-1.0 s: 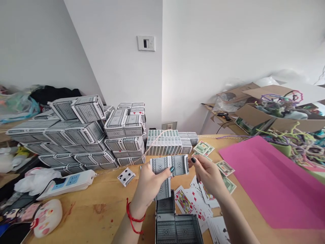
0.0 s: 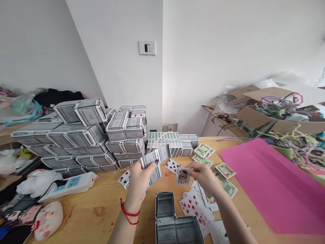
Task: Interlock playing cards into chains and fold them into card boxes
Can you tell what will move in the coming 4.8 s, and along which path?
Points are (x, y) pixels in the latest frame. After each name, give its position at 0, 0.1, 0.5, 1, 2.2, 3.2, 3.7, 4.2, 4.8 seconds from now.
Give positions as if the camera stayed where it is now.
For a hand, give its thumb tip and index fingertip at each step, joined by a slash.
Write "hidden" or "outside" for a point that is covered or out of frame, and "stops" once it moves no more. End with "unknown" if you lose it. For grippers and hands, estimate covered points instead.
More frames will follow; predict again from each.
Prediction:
interlocked playing card chain: (155, 161) (156, 158) (169, 160) (164, 169) (166, 158) (150, 169) (154, 169) (156, 169) (156, 167)
single face playing card: (183, 177) (186, 172) (183, 174) (179, 168) (194, 189) (190, 163) (179, 173) (181, 174) (182, 175)
left hand: (157, 161)/(156, 155) (156, 162)/(157, 156) (174, 174)/(181, 166) (153, 172)/(163, 151) (158, 160)/(160, 150) (153, 160)/(156, 160) (156, 160)/(160, 160) stops
right hand: (185, 170)/(185, 174) (191, 164)/(190, 170) (192, 164)/(188, 167) (191, 161)/(188, 168) (190, 164)/(187, 172) (192, 171)/(189, 155) (189, 175)/(180, 174) (190, 176)/(181, 174) (190, 178)/(180, 178)

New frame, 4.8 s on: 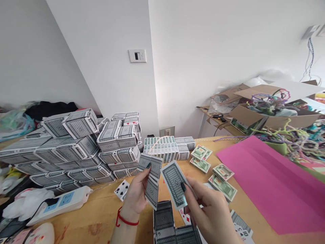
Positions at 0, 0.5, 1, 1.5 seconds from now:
left hand: (153, 169)/(154, 168) (152, 170)/(153, 168) (156, 171)/(158, 167) (158, 172)/(160, 168)
right hand: (184, 186)/(175, 186) (184, 179)/(183, 193) (184, 182)/(186, 197) (182, 177)/(175, 183)

